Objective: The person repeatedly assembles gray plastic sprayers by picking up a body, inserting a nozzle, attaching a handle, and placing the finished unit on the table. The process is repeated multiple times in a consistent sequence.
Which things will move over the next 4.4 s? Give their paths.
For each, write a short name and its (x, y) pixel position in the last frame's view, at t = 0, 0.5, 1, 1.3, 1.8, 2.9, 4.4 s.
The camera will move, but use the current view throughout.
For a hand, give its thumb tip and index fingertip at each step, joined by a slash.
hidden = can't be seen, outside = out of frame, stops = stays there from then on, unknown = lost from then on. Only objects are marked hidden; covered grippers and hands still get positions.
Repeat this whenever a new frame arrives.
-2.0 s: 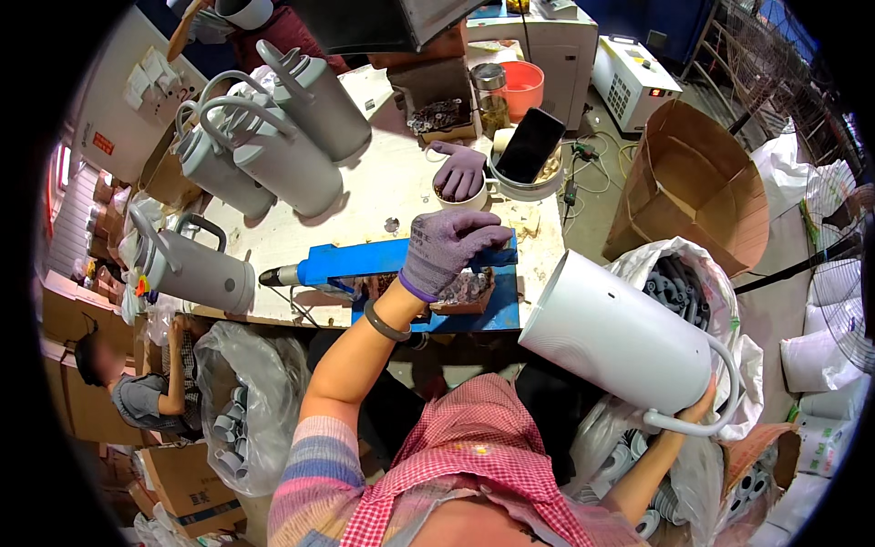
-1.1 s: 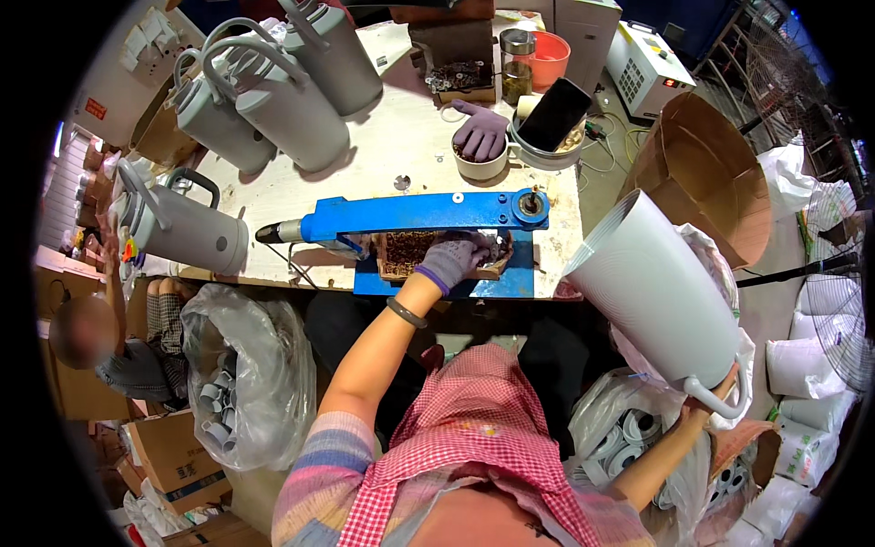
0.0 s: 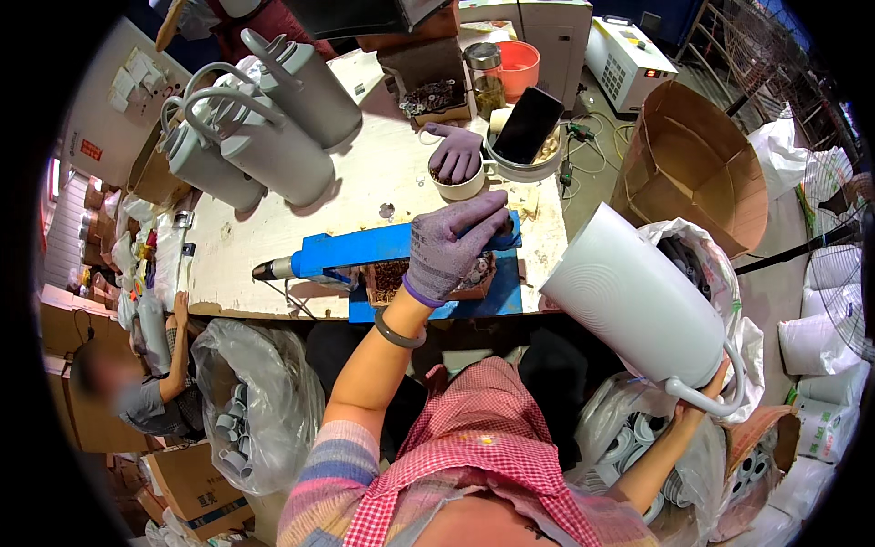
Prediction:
light gray plastic jug body with loop handle: (637, 298) (641, 281) (640, 259) (582, 235) (442, 236) (426, 233) (425, 241)
small metal washer: (439, 221) (439, 221) (519, 223) hidden hidden hidden hidden
left hand: (498, 219)/(499, 195) (486, 241)/(470, 183) (510, 238)/(505, 198) (453, 256)/(451, 233) (342, 267)/(350, 263) (331, 256)/(304, 242) (360, 248)/(364, 236)
right hand: (727, 362)/(720, 343) (747, 328)/(738, 310) (762, 285)/(746, 262) (735, 237)/(715, 209) (578, 220)/(562, 194) (659, 304)/(672, 292) (730, 289)/(737, 285)

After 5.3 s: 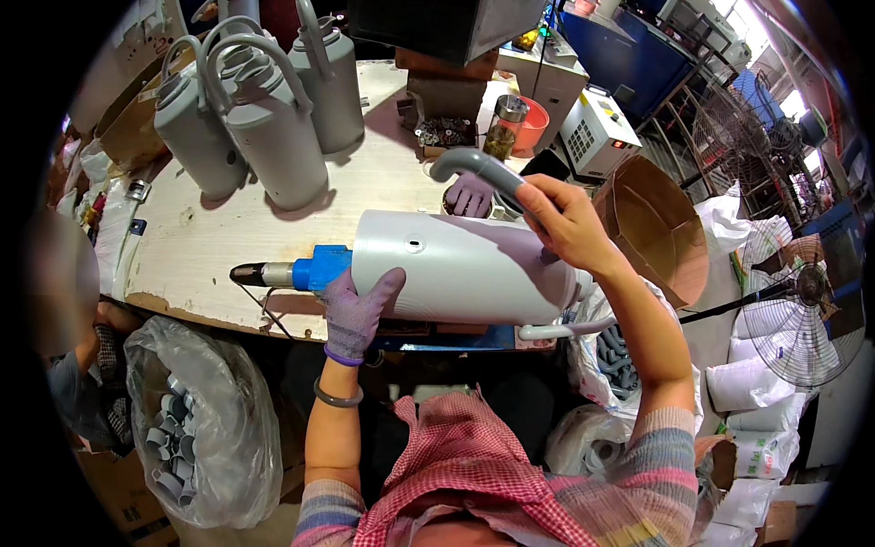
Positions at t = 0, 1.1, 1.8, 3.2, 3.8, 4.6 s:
light gray plastic jug body with loop handle: (465, 267) (464, 279) (526, 275) (610, 337) (602, 325) (597, 334)
dark gray curved plastic handle: (495, 174) (489, 221) (565, 192) (668, 316) (664, 312) (653, 323)
left hand: (399, 272)/(388, 263) (383, 285)/(369, 268) (412, 313)/(415, 294) (539, 259)/(536, 247) (498, 282)/(488, 226) (536, 266)/(535, 252)
right hand: (521, 189)/(516, 204) (497, 228)/(492, 222) (576, 199)/(567, 187) (670, 330)/(670, 329) (664, 321)/(664, 331) (653, 336)/(655, 340)

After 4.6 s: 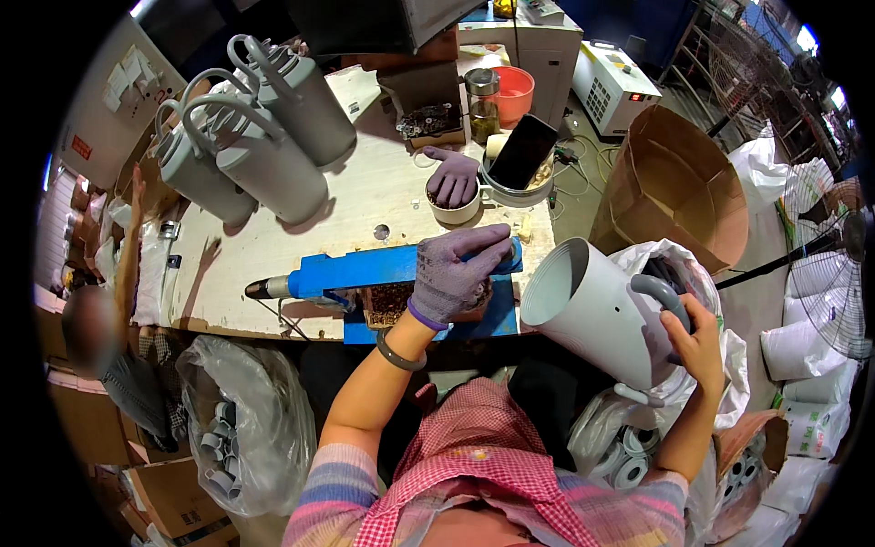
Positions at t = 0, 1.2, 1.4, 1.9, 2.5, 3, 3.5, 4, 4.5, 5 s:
light gray plastic jug body with loop handle: (602, 315) (548, 260) (546, 264) (543, 269) (553, 267) (570, 258) (659, 410) (561, 368) (492, 315) (469, 321)
dark gray curved plastic handle: (667, 298) (556, 194) (561, 221) (573, 243) (577, 242) (586, 232) (685, 334) (519, 264) (405, 217) (371, 227)
left hand: (506, 248)/(505, 233) (478, 250)/(485, 262) (479, 247)/(485, 261) (484, 248)/(490, 267) (501, 253)/(508, 261) (491, 276)/(495, 251) (542, 419)/(565, 403) (454, 419)/(456, 364) (384, 375)/(382, 352) (364, 388)/(361, 368)
right hand: (666, 314)/(672, 318) (537, 192)/(567, 199) (528, 211)/(571, 222) (538, 236)/(577, 233) (540, 238)/(580, 229) (572, 228)/(597, 239) (721, 332)/(705, 336) (679, 332)/(673, 325) (650, 346)/(652, 327) (641, 388)/(651, 365)

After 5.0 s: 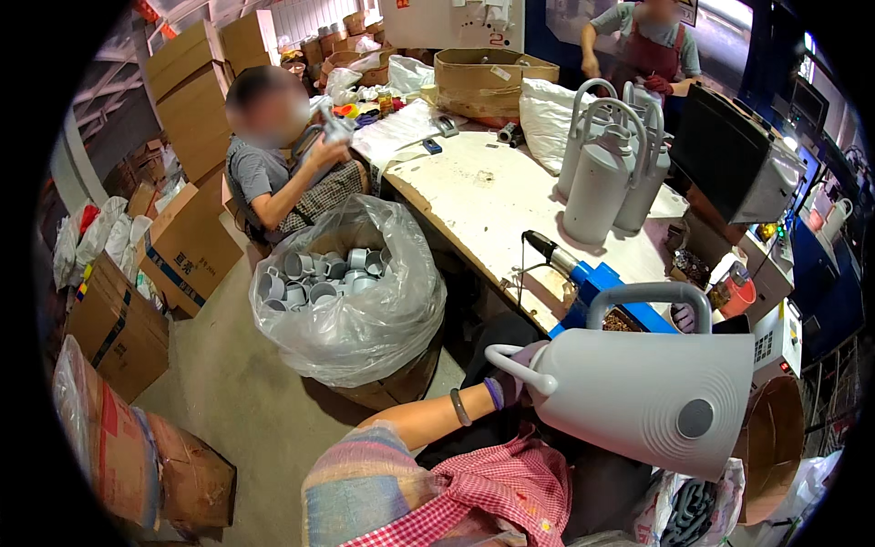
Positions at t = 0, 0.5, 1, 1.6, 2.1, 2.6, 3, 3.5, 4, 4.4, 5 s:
light gray plastic jug body with loop handle: (643, 397) (591, 304) (577, 389) (527, 424) (547, 366) (416, 284) (470, 146) stops
light gray plastic jug body with loop handle: (597, 189) (597, 189) (597, 189) (597, 189) (597, 189) (597, 189) (597, 189) (616, 185) (623, 360) (701, 503) (673, 524)
dark gray curved plastic handle: (651, 291) (589, 214) (614, 280) (583, 339) (573, 254) (424, 334) (516, 135) (504, 136) stops
round gray plastic base cap: hidden outside outside (599, 487) (632, 437) (501, 351) (473, 203) (470, 196) stops
left hand: (559, 370)/(567, 357) (540, 338)/(545, 328) (519, 325)/(530, 320) (479, 333)/(494, 337) (463, 272)/(475, 254) (372, 146)/(367, 131) (477, 87)/(457, 86) (469, 109)/(449, 99) (532, 303)/(547, 298) (612, 355)/(625, 337) (620, 339)/(613, 332)
right hand: (687, 521)/(696, 516) outside outside (597, 527)/(634, 503) (624, 496)/(638, 432) (554, 316)/(551, 301) (647, 158)/(654, 159) (703, 127)/(690, 147) (747, 396)/(762, 351) outside outside

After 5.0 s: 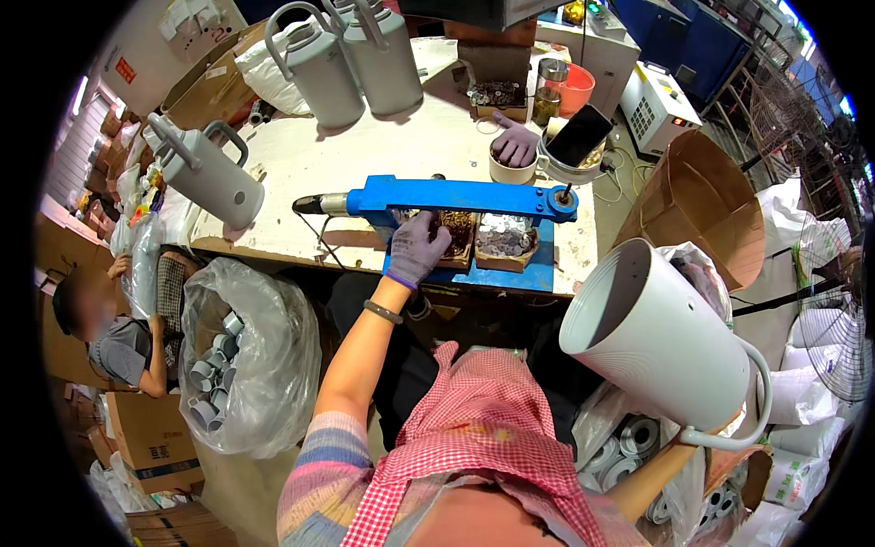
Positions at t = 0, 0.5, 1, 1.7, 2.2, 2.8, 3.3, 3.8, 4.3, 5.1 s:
light gray plastic jug body with loop handle: (659, 339) (637, 328) (643, 333) (655, 316) (648, 325) (635, 327) (639, 327) (637, 325) (645, 273) (491, 226)
left hand: (445, 229)/(434, 227) (526, 190)/(529, 187) (562, 191)/(565, 181) (511, 253)/(515, 241) (493, 247)/(487, 241) (495, 202)/(488, 192) (479, 219)/(481, 202) (565, 194)/(566, 177) (540, 206)/(533, 166) (401, 213)/(409, 230)
right hand: (731, 402)/(730, 382) (732, 379)/(726, 355) (736, 375)/(729, 352) (719, 364)/(733, 361) (728, 376)/(724, 363) (725, 368)/(713, 348) (730, 366)/(720, 346) (732, 361)/(723, 341) (743, 300)/(736, 282) (622, 214)/(615, 199)

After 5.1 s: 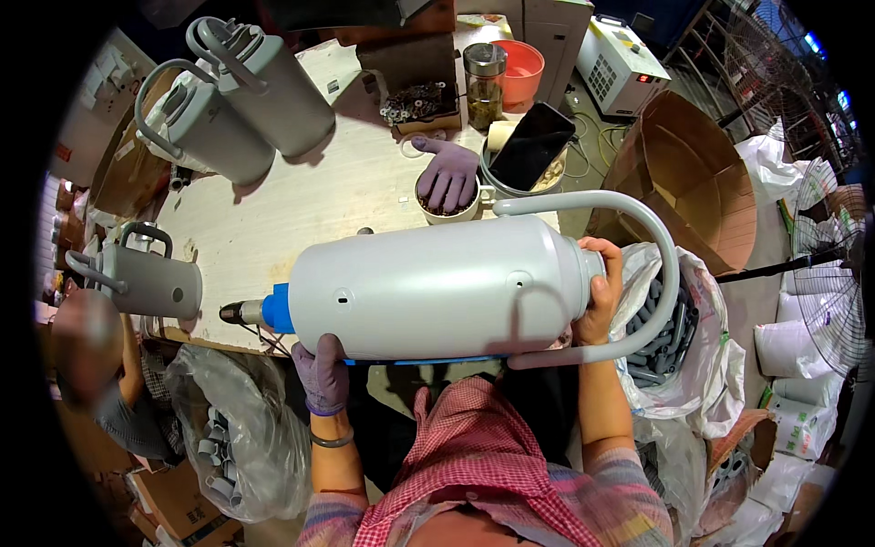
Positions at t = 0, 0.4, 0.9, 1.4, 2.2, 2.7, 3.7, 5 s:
light gray plastic jug body with loop handle: (437, 290) (436, 284) (427, 281) (412, 283) (425, 268) (438, 285) (423, 292) (400, 302)
dark gray curved plastic handle: (149, 231) (149, 231) hidden hidden (705, 370) (786, 387) (485, 161) (499, 207)
dark gray curved plastic handle: hidden hidden hidden hidden (696, 354) (770, 292) (428, 200) (418, 236)
left hand: (322, 329)/(339, 338) (319, 328)/(332, 330) (299, 319)/(310, 302) (294, 321)/(306, 301) (308, 301)/(313, 286) (348, 306)/(355, 294) (344, 310)/(353, 299) (349, 321)/(355, 308)
right hand: (599, 279)/(588, 244) (593, 277)/(584, 243) (677, 317)/(683, 316) (676, 344)/(686, 338) (687, 388)/(702, 366) (765, 322)/(786, 274) (439, 223)/(457, 213) (440, 265)/(456, 238)

